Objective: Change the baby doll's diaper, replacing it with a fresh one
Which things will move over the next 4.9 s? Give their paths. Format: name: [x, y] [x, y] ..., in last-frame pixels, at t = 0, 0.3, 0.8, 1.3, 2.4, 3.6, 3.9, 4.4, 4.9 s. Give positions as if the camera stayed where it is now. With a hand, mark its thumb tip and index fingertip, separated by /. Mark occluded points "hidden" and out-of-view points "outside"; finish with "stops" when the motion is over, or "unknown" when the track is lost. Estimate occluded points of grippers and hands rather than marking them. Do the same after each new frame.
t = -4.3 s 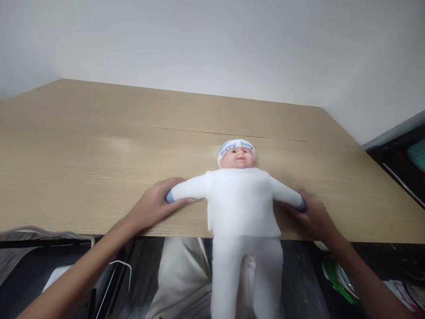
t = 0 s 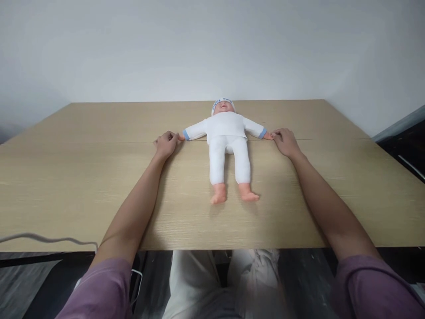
white diaper with orange print: [262, 284] [262, 284] [262, 284] [262, 284] [258, 280] [245, 284] [245, 287] [234, 238] [235, 243]
left hand: [177, 134]/[176, 140] [177, 135]/[177, 140] [177, 138]/[177, 140] [177, 147]/[177, 146] [267, 282]/[257, 261] [237, 305]/[235, 287] [239, 310]/[234, 292] [201, 221]/[208, 212] [219, 180]/[248, 179]
right hand: [273, 135]/[272, 136] [275, 135]/[273, 137] [274, 137]/[273, 137] [273, 146]/[270, 147] [263, 284]/[269, 264] [271, 296]/[279, 271] [240, 280]/[237, 248] [222, 247]/[221, 215] [223, 246]/[218, 216]

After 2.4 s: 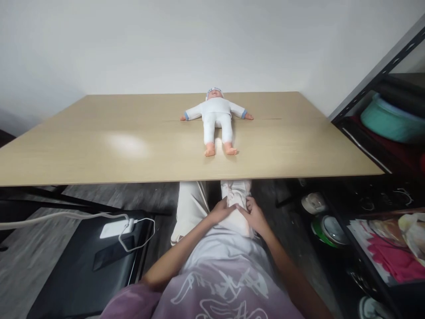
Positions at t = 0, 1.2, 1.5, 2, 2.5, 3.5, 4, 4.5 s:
baby doll in white outfit: [216, 117] [216, 117] [216, 117] [216, 117] [216, 117] hidden hidden [213, 106]
white diaper with orange print: [236, 211] [223, 199] [223, 198] [217, 176] [218, 179] [220, 170] [217, 153] [214, 136]
left hand: [240, 204]/[237, 201] [217, 203]/[217, 203] [217, 204]/[217, 204] [195, 161]/[200, 157] [209, 145]/[229, 142] unknown
right hand: [237, 206]/[244, 200] [237, 196]/[242, 183] [218, 186]/[217, 171] [210, 180]/[209, 162] [210, 180]/[207, 162] [206, 153]/[204, 140] unknown

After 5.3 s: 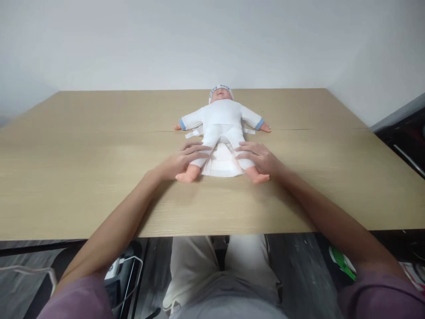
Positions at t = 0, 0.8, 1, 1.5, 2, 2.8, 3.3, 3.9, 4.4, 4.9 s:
baby doll in white outfit: [222, 126] [222, 126] [222, 126] [223, 144] stops
white diaper with orange print: [222, 156] [222, 156] [222, 156] [222, 156] [223, 156] [223, 124] [222, 129] [223, 144] [225, 147] [224, 150]
left hand: [202, 176]/[213, 157] [193, 174]/[210, 163] [190, 172]/[210, 163] [193, 169]/[210, 165] [218, 179]/[213, 160] [212, 104]/[207, 113] [212, 108]/[213, 116] [210, 122]/[205, 129] [239, 130]/[236, 129] [239, 138]/[243, 134]
right hand: [248, 159]/[236, 159] [251, 161]/[236, 163] [250, 161]/[236, 164] [235, 178]/[228, 158] [242, 162]/[230, 158] [236, 102]/[234, 110] [232, 109]/[232, 116] [240, 124]/[240, 123] [251, 133]/[255, 130] [253, 149]/[260, 149]

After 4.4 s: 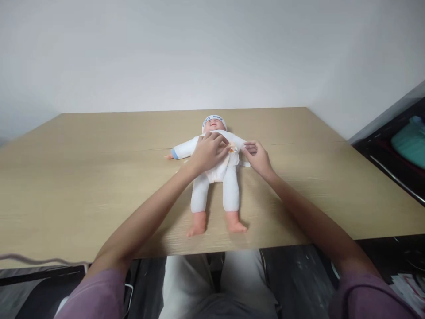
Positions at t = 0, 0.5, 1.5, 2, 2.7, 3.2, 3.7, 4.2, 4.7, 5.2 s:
left hand: [229, 147]/[227, 146] [230, 154]/[233, 151] [233, 161]/[231, 149] [234, 160]/[229, 145] [192, 166]/[187, 166] [184, 152]/[180, 164] [204, 137]/[200, 153] [202, 146]/[200, 149] [195, 143]/[197, 149] [193, 147]/[195, 144]
right hand: [241, 149]/[245, 146] [245, 163]/[251, 163] [224, 148]/[230, 152] [231, 160]/[222, 148] [227, 153]/[224, 149] [199, 159]/[206, 155] [201, 149]/[210, 152] [203, 147]/[213, 151] [207, 148]/[213, 151] [213, 145]/[209, 141]

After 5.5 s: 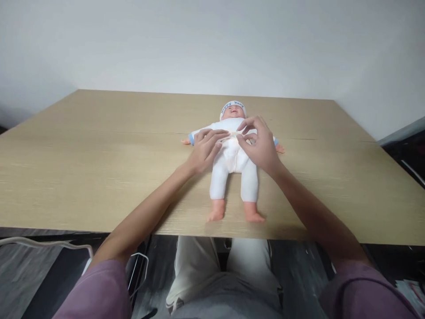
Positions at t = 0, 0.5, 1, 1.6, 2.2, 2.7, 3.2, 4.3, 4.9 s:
left hand: [221, 143]/[231, 137] [232, 175]/[225, 177] [233, 170]/[222, 174] [227, 168]/[224, 169] [227, 168]/[220, 163] [228, 169]/[219, 160] [228, 163]/[223, 165] stops
right hand: [239, 135]/[239, 130] [243, 175]/[245, 173] [238, 177]/[237, 171] [237, 179]/[237, 171] [236, 176]/[241, 171] [243, 170]/[245, 169] [244, 169]/[244, 169] [242, 167]/[247, 172] [242, 167]/[247, 172]

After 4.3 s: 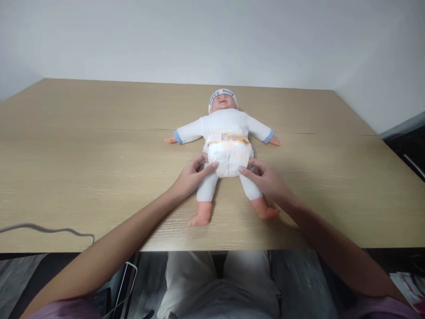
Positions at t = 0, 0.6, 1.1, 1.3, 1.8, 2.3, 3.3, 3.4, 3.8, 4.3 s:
baby doll in white outfit: [228, 146] [228, 146] [228, 146] [228, 146] [228, 146] [227, 149] [229, 163] [237, 177] outside outside
white diaper with orange print: [229, 156] [228, 156] [228, 156] [227, 155] [229, 154] [228, 157] [230, 169] [240, 184] outside outside
left hand: [218, 164]/[216, 164] [220, 166]/[217, 166] [218, 160]/[215, 166] [218, 160]/[214, 167] [200, 153]/[196, 140] [199, 135]/[197, 123] [201, 153]/[195, 145] [204, 170]/[196, 161] outside outside
right hand: [237, 169]/[243, 174] [237, 169]/[243, 174] [238, 169]/[244, 174] [240, 167]/[244, 169] [260, 156]/[264, 146] [251, 135]/[253, 126] [254, 147]/[255, 138] [258, 156]/[257, 146] [289, 293]/[275, 269] [269, 302]/[258, 283]

